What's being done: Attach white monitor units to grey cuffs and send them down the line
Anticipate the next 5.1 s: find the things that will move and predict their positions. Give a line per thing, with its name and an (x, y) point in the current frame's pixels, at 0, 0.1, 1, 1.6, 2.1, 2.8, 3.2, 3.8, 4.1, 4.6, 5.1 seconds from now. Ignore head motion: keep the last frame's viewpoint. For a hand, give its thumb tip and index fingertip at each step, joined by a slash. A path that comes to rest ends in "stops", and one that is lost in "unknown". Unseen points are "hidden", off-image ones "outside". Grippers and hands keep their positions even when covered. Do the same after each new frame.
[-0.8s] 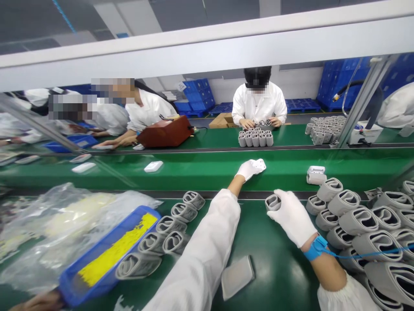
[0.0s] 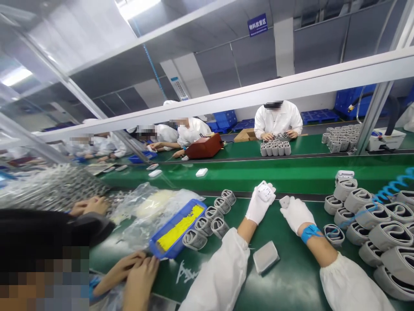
grey rolled cuff: (285, 202) (280, 204) (283, 206) (279, 209) (280, 207) (281, 203) (276, 207) (276, 213) (271, 213) (271, 214) (275, 217)
white monitor unit: (265, 191) (260, 197) (264, 200) (268, 203) (270, 203) (274, 204) (269, 204) (271, 206) (272, 204) (272, 204) (276, 207)
left hand: (258, 186)/(264, 182) (251, 190)/(261, 187) (253, 193)/(264, 189) (262, 195)/(270, 189) (270, 199)/(273, 189) (250, 199)/(256, 195) (153, 242)/(152, 237) unknown
right hand: (284, 207)/(290, 201) (280, 210)/(287, 197) (281, 199)/(277, 199) (280, 200)/(275, 198) (280, 199)/(277, 197) (279, 207)/(281, 196) (275, 214)/(272, 202) (275, 213)/(272, 200) (281, 202)/(276, 198) (278, 205)/(275, 199) (279, 206)/(275, 202)

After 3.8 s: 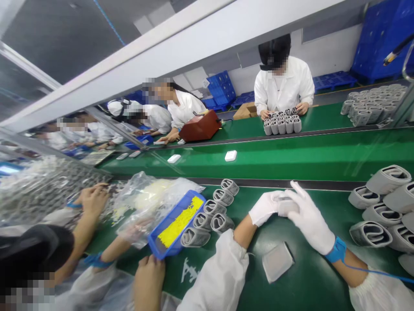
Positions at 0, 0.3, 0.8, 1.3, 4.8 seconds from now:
grey rolled cuff: (287, 206) (287, 206) (289, 208) (292, 212) outside
white monitor unit: (281, 198) (286, 195) (288, 196) (291, 199) (409, 157)
grey rolled cuff: (278, 262) (278, 262) (278, 262) (278, 262) (294, 191)
right hand: (288, 208)/(283, 192) (295, 195)/(288, 189) (291, 199)/(286, 189) (292, 200)/(286, 193) (290, 199)/(296, 179)

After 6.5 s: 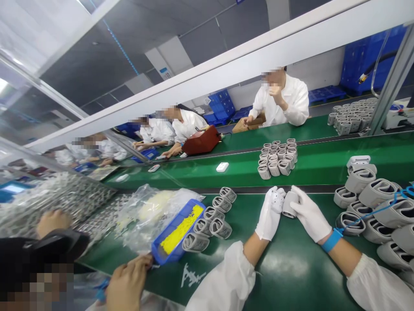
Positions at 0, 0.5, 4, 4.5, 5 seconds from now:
grey rolled cuff: (290, 205) (289, 211) hidden (285, 225) (285, 225)
white monitor unit: (278, 201) (271, 197) hidden (272, 195) (275, 195)

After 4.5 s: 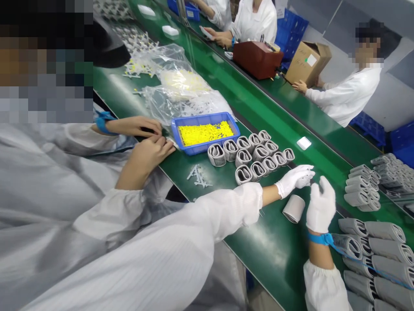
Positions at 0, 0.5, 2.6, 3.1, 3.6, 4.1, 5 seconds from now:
grey rolled cuff: (294, 208) (294, 208) (314, 200) (315, 200) (321, 201) (315, 198) (314, 201)
white monitor unit: (304, 181) (305, 181) hidden hidden (317, 194) (312, 193) (317, 192)
right hand: (314, 183)/(320, 175) (302, 193)/(311, 181) (320, 199)/(315, 190) (320, 200)/(315, 191) (315, 199)/(314, 192) (309, 204)/(317, 191) (318, 204)/(321, 190)

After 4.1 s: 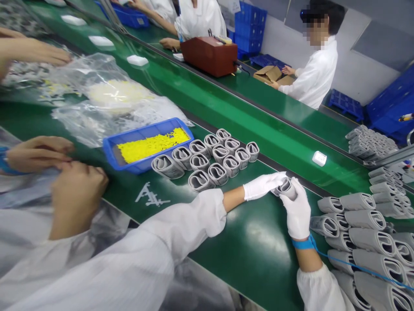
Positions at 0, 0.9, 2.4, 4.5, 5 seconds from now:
grey rolled cuff: (287, 187) (284, 191) (282, 186) (305, 166) (305, 166)
white monitor unit: (280, 183) (284, 181) (278, 175) (310, 159) (310, 159)
grey rolled cuff: (252, 151) (252, 151) (252, 151) (256, 159) (278, 191)
grey rolled cuff: (241, 158) (241, 158) (241, 158) (241, 158) (267, 189)
bunch of grey rolled cuffs: (217, 174) (217, 174) (217, 174) (217, 174) (237, 181)
left hand: (286, 185)/(289, 177) (286, 189)/(289, 184) (285, 182)/(286, 171) (137, 180)/(157, 177) (279, 197)/(276, 181)
right hand: (283, 195)/(290, 179) (290, 193)/(292, 178) (291, 184)/(289, 176) (272, 157)/(271, 151) (267, 201)/(271, 184)

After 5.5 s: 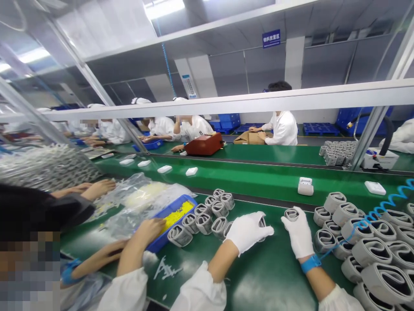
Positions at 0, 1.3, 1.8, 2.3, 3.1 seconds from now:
grey rolled cuff: (261, 223) (267, 242) (279, 230) (274, 232) (273, 234)
bunch of grey rolled cuffs: (241, 229) (238, 239) (244, 233) (245, 239) (247, 240)
left hand: (271, 229)/(266, 219) (261, 257)/(257, 239) (256, 239)/(245, 236) (254, 246)/(253, 239) (256, 247)/(254, 240)
right hand: (284, 215)/(293, 207) (262, 250)/(265, 232) (275, 235)/(278, 216) (272, 239)/(273, 216) (271, 241)/(270, 219)

